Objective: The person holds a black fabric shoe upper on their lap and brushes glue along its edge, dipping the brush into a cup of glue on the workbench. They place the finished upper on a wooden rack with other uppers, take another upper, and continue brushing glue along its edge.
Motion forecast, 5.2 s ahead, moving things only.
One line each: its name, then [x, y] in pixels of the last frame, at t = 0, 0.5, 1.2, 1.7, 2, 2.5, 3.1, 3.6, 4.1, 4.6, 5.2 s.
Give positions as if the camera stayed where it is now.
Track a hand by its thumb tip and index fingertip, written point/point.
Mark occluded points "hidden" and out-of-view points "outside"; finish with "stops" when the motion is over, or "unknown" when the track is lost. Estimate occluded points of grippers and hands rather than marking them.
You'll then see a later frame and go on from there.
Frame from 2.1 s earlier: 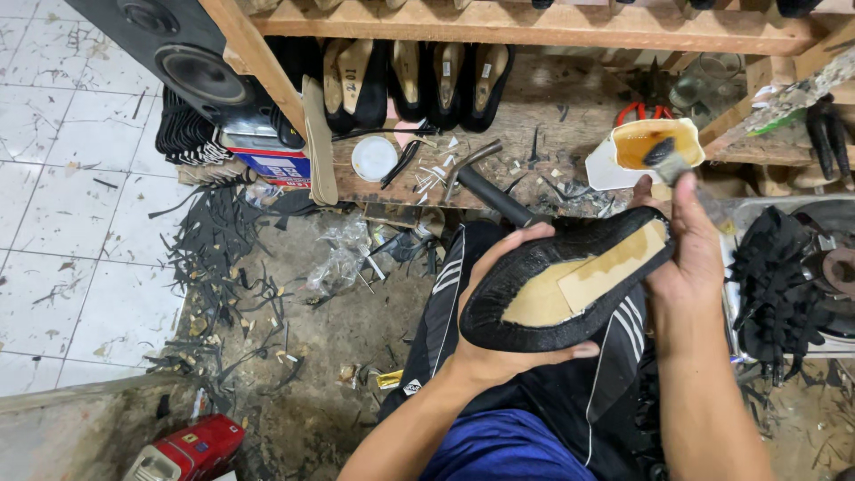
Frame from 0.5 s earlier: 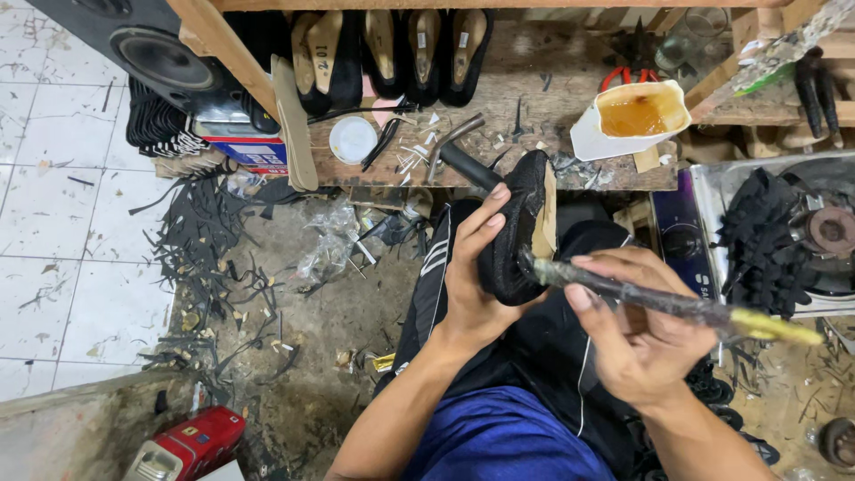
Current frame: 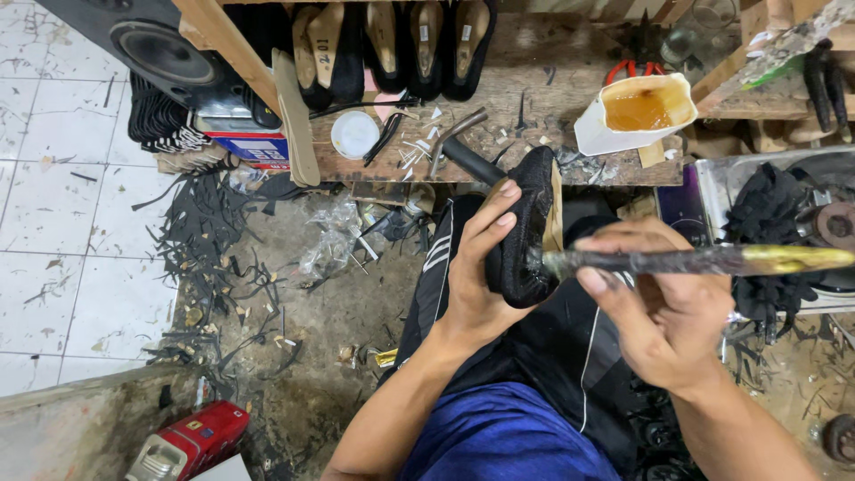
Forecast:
black fabric shoe upper on a last: [526, 230] [529, 230] [532, 241] [536, 245] [536, 247] [542, 275] [549, 290] [556, 298] [565, 305] [564, 313] [570, 325]
glue brush with yellow-tipped handle: [701, 261] [695, 288] [699, 326] [693, 344] [683, 369] [680, 361] [676, 363] [679, 356] [681, 350] [687, 348] [679, 371]
left hand: [562, 275]/[514, 218] [559, 275]/[516, 217] [567, 291]/[519, 224] [570, 295]/[523, 222] [566, 300]/[523, 222] [569, 328]/[535, 229] [570, 345]/[549, 232] [566, 351]/[549, 236] [569, 359]/[561, 243] [564, 354]/[559, 245] [558, 352]/[560, 256]
right hand: [591, 264]/[597, 239] [581, 280]/[590, 254] [593, 294]/[593, 277] [589, 294]/[597, 277] [586, 304]/[584, 292] [592, 304]/[584, 285] [599, 296]/[592, 279] [603, 295]/[596, 280] [604, 287]/[600, 272] [610, 291]/[604, 273] [597, 311]/[595, 290]

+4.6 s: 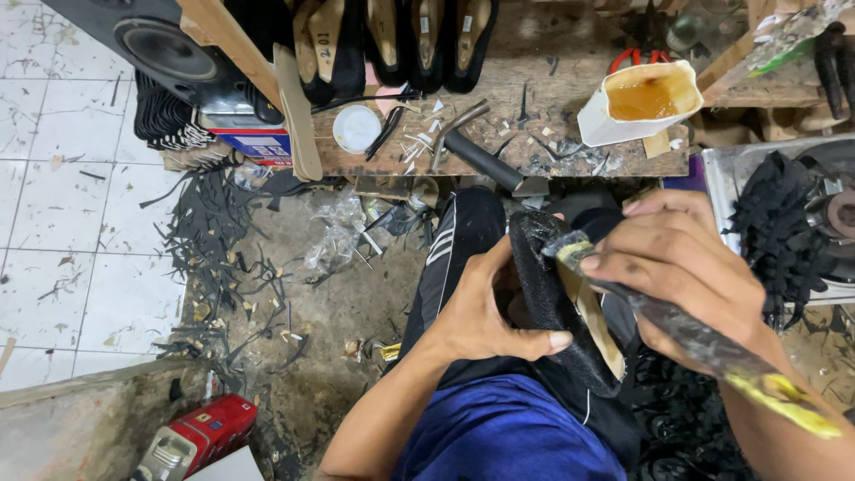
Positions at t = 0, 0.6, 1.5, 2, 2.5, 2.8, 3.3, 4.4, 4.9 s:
black fabric shoe upper on a last: [564, 302] [569, 314] [569, 319] [571, 327] [569, 333] [572, 329] [578, 313] [555, 282] [545, 318]
glue brush with yellow-tipped handle: [688, 334] [679, 358] [680, 349] [700, 308] [684, 370] [725, 312] [744, 218] [766, 276] [798, 269]
left hand: [563, 343]/[558, 233] [557, 341]/[560, 244] [552, 332]/[559, 250] [564, 351]/[566, 271] [558, 353]/[567, 264] [563, 354]/[571, 265] [581, 368]/[586, 250] [543, 321]/[550, 212] [488, 334]/[572, 255]
right hand: [609, 278]/[602, 259] [596, 298]/[593, 276] [608, 309]/[600, 280] [619, 272]/[619, 249] [606, 319]/[596, 288] [612, 304]/[611, 277] [637, 267]/[641, 244] [652, 298]/[653, 271] [747, 283]/[750, 268]

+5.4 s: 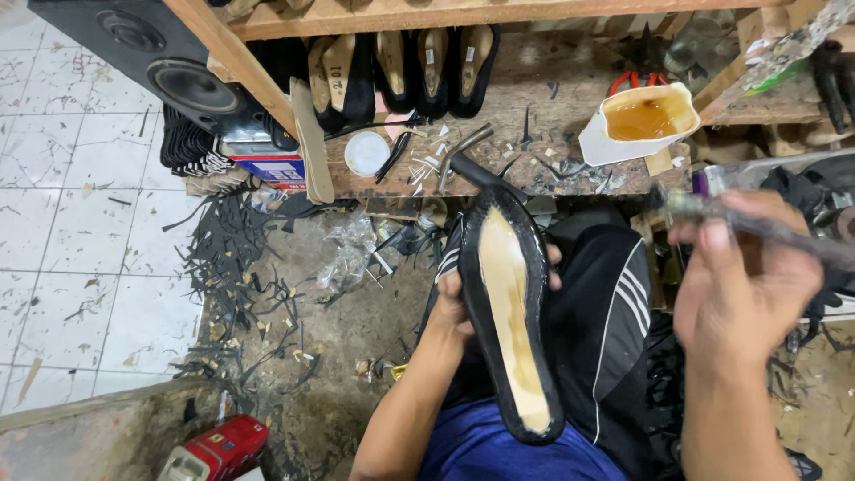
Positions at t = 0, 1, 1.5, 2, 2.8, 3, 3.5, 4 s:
black fabric shoe upper on a last: [509, 314] [484, 289] [492, 292] [479, 302] [499, 321] [497, 321] stops
glue brush with yellow-tipped handle: [764, 228] [673, 92] [604, 224] [607, 214] [634, 240] [635, 264] [626, 257] [622, 297]
left hand: [452, 284]/[540, 242] [452, 274]/[466, 241] [469, 288]/[479, 246] [459, 305]/[466, 256] [481, 322]/[484, 267] [478, 321]/[481, 266] [476, 323]/[481, 269] [474, 316]/[480, 265]
right hand: [708, 228]/[725, 210] [643, 121]/[654, 117] [543, 215]/[554, 196] [534, 223]/[539, 206] [561, 244]/[563, 224] [558, 261]/[558, 240] [561, 243]/[554, 226] [551, 269]/[547, 253]

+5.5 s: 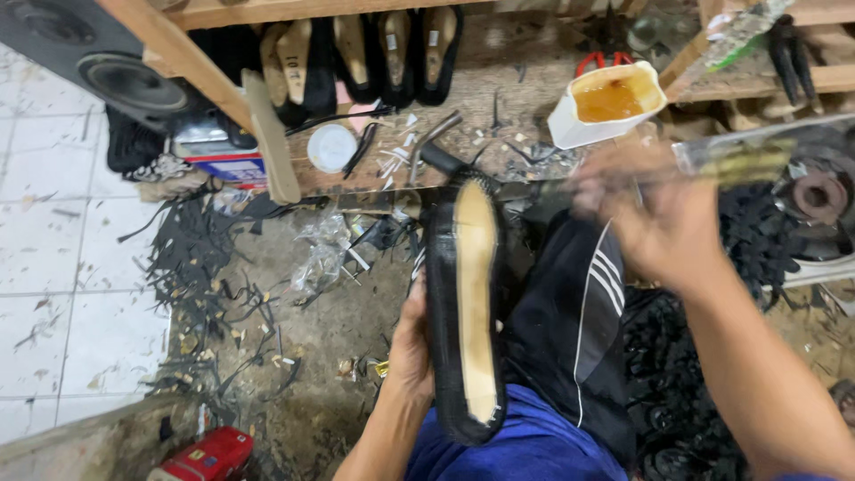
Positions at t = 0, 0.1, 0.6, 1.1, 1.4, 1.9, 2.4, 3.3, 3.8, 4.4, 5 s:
black fabric shoe upper on a last: [468, 307] [444, 298] [433, 313] [465, 295] [472, 295] [474, 297] [474, 298] [474, 297] [472, 290] [470, 280] [468, 276]
glue brush with yellow-tipped handle: [675, 174] [723, 62] [648, 52] [641, 158] [588, 226] [620, 173] [605, 234] [599, 250] [580, 319] [574, 382] [550, 413]
left hand: [419, 291]/[463, 268] [393, 305]/[459, 280] [386, 319]/[419, 277] [438, 296]/[448, 255] [447, 304]/[450, 253] [457, 315]/[450, 253] [457, 315]/[449, 254] [453, 311]/[452, 252] [446, 301]/[444, 246] [442, 290]/[439, 240] [440, 288]/[440, 238]
right hand: [588, 197]/[583, 184] [640, 100]/[640, 93] [623, 87]/[635, 86] [570, 189]/[575, 172] [515, 224]/[517, 201] [541, 202]/[546, 186] [527, 246]/[525, 223] [526, 257]/[519, 234] [519, 303]/[508, 282] [509, 338]/[502, 324] [509, 369]/[498, 343]

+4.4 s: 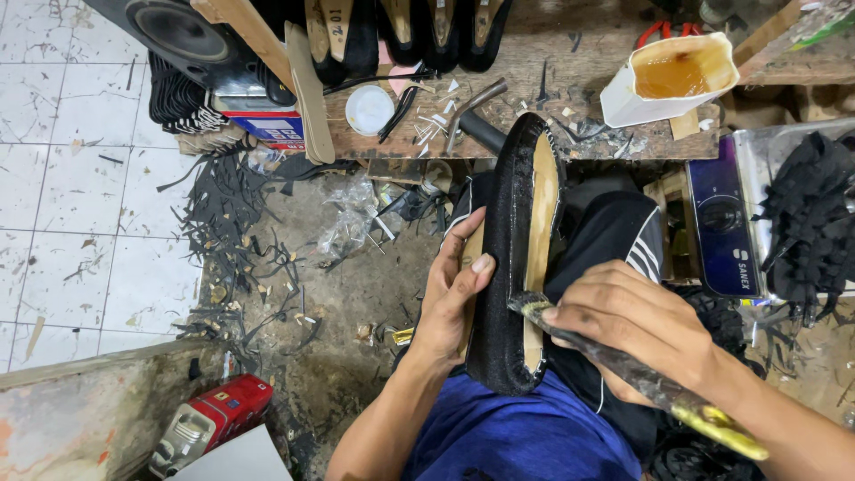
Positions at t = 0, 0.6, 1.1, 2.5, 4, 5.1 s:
black fabric shoe upper on a last: [518, 255] [517, 251] [524, 258] [505, 252] [492, 183] [531, 208]
glue brush with yellow-tipped handle: [639, 375] [608, 406] [657, 308] [578, 365] [762, 76] [785, 103]
left hand: [489, 263]/[487, 211] [488, 260]/[488, 209] [497, 269]/[501, 213] [461, 253]/[492, 223] [430, 242]/[397, 203] [522, 248]/[509, 208]
right hand: [564, 321]/[561, 304] [563, 354]/[554, 324] [578, 325]/[568, 292] [556, 335]/[539, 312] [708, 77]/[718, 56] [693, 133]/[692, 126]

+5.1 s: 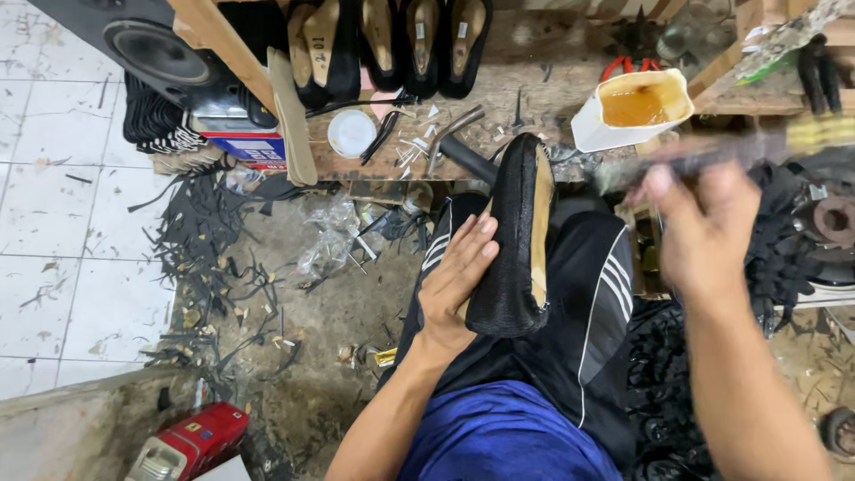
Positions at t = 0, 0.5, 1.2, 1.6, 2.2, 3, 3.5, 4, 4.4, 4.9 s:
black fabric shoe upper on a last: [516, 240] [534, 264] [518, 266] [509, 260] [505, 259] [472, 242] [514, 236] [523, 265] [527, 270] [519, 266]
glue brush with yellow-tipped handle: [728, 151] [708, 262] [688, 232] [679, 284] [680, 305] [692, 52] [664, 252] [707, 280] [693, 216] [694, 265]
left hand: [508, 276]/[497, 242] [522, 305]/[516, 272] [510, 311]/[506, 276] [504, 303]/[497, 266] [499, 303]/[495, 265] [472, 284]/[452, 237] [504, 270]/[499, 232] [513, 300]/[514, 266] [515, 308]/[517, 273] [514, 311]/[510, 271]
right hand: [654, 174]/[653, 167] [618, 267]/[622, 248] [599, 254]/[600, 233] [589, 302]/[589, 279] [587, 313]/[584, 286] [660, 86]/[676, 90] [599, 250]/[603, 229] [613, 279]/[618, 259] [618, 245]/[612, 226] [612, 302]/[606, 280]

